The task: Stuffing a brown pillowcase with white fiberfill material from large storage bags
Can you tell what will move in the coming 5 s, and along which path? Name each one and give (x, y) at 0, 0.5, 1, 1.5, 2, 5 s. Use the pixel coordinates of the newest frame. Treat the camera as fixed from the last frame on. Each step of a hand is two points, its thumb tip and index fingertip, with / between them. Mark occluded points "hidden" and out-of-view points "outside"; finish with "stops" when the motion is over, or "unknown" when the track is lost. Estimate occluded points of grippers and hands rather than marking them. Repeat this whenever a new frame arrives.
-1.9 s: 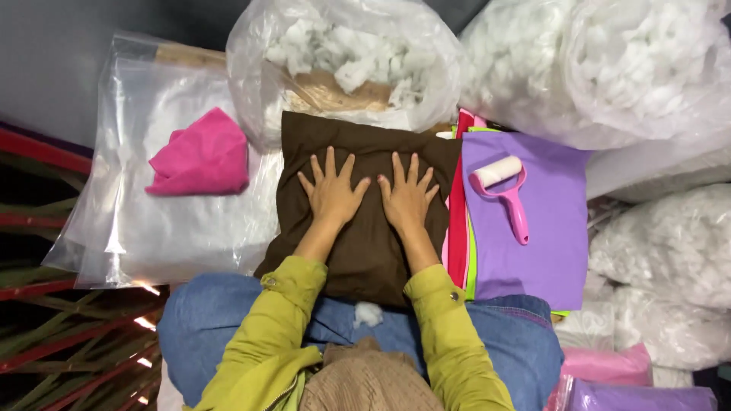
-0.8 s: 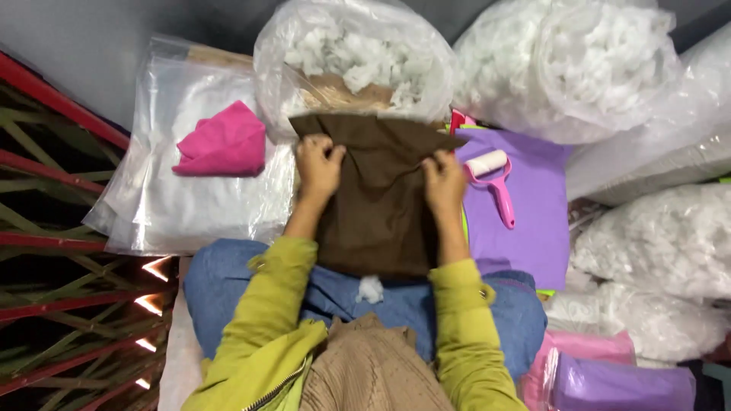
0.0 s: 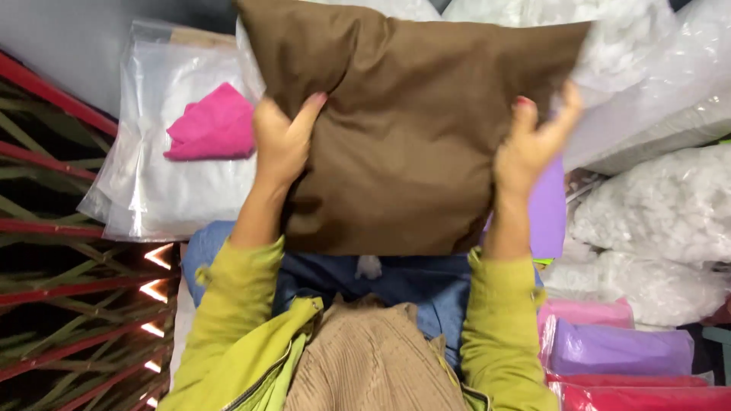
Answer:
brown pillowcase: (402, 131) (367, 176) (359, 178) (365, 158) (364, 154) (427, 116)
left hand: (325, 99)/(310, 78) (350, 186)/(335, 162) (360, 152)/(343, 120) (352, 126)/(340, 96) (346, 165)/(332, 141) unknown
right hand: (518, 94)/(568, 81) (396, 188)/(412, 164) (372, 153)/(386, 123) (380, 126)/(395, 96) (393, 166)/(403, 141) (603, 46)/(599, 29)

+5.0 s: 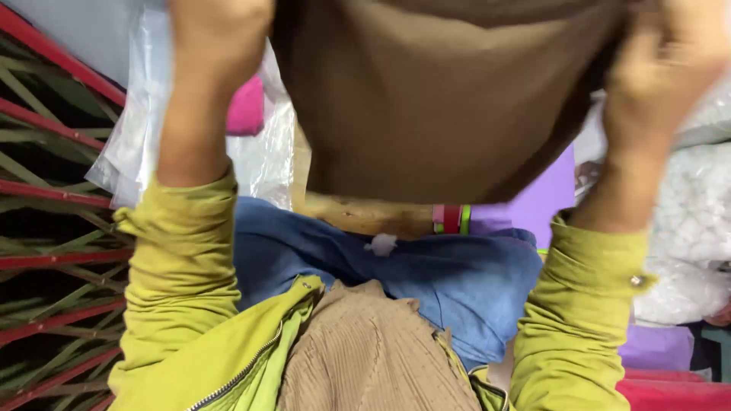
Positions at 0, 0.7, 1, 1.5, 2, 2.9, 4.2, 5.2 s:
brown pillowcase: (434, 91) (407, 79) (395, 116) (394, 113) (391, 117) (389, 116) (388, 127) (383, 122)
right hand: (629, 16)/outside (486, 134)/(477, 119) (383, 182)/(379, 166) (370, 195)/(370, 183) (370, 193)/(370, 180) (373, 201)/(376, 198) (457, 193)/(457, 178) (429, 146)/(431, 120)

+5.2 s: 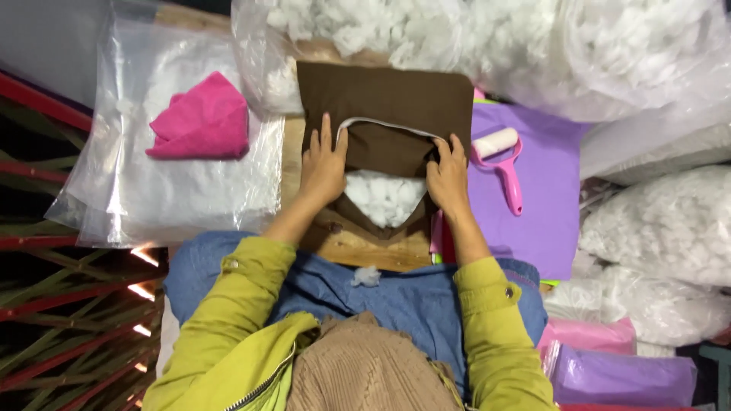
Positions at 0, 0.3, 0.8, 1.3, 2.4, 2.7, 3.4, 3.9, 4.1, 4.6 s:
brown pillowcase: (386, 137) (377, 136) (373, 121) stops
left hand: (336, 171)/(344, 129) (377, 172)/(375, 135) (360, 69)/(350, 51) (342, 4)/(348, 8) (358, 188)/(366, 178) (339, 177)/(343, 169) (346, 179)/(358, 165) (367, 186)/(378, 172) (346, 175)/(346, 178) (378, 205)/(391, 167)
right hand: (432, 161)/(434, 135) (388, 152)/(393, 124) (376, 82)/(382, 58) (370, 10)/(370, 7) (383, 194)/(379, 176) (419, 188)/(420, 175) (414, 184)/(415, 176) (394, 191)/(386, 180) (421, 184)/(408, 182) (398, 204)/(390, 187)

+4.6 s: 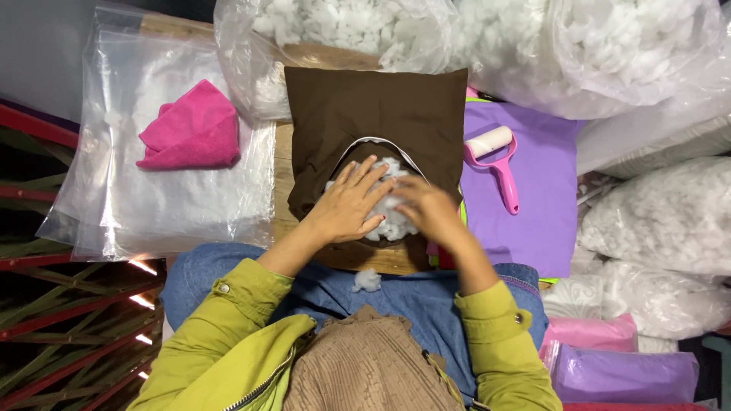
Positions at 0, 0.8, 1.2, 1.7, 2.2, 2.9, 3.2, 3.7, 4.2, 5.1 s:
handful of white fiberfill: hidden hidden hidden hidden (386, 86) (373, 169) (374, 185) (373, 189) (383, 190) (372, 197)
left hand: (379, 217)/(392, 179) (370, 188)/(370, 172) (356, 90)/(356, 81) (364, 41)/(365, 23) (359, 100)/(368, 91) (364, 199)/(377, 184) (345, 176)/(349, 181) (361, 215)/(374, 177) (382, 229)/(382, 173) (354, 220)/(361, 176)
right hand: (400, 216)/(392, 199) (384, 209)/(383, 176) (376, 86)/(374, 79) (390, 26)/(390, 15) (391, 107)/(387, 79) (382, 201)/(373, 160) (404, 196)/(401, 183) (383, 214)/(375, 183) (397, 203)/(403, 168) (382, 186)/(373, 170)

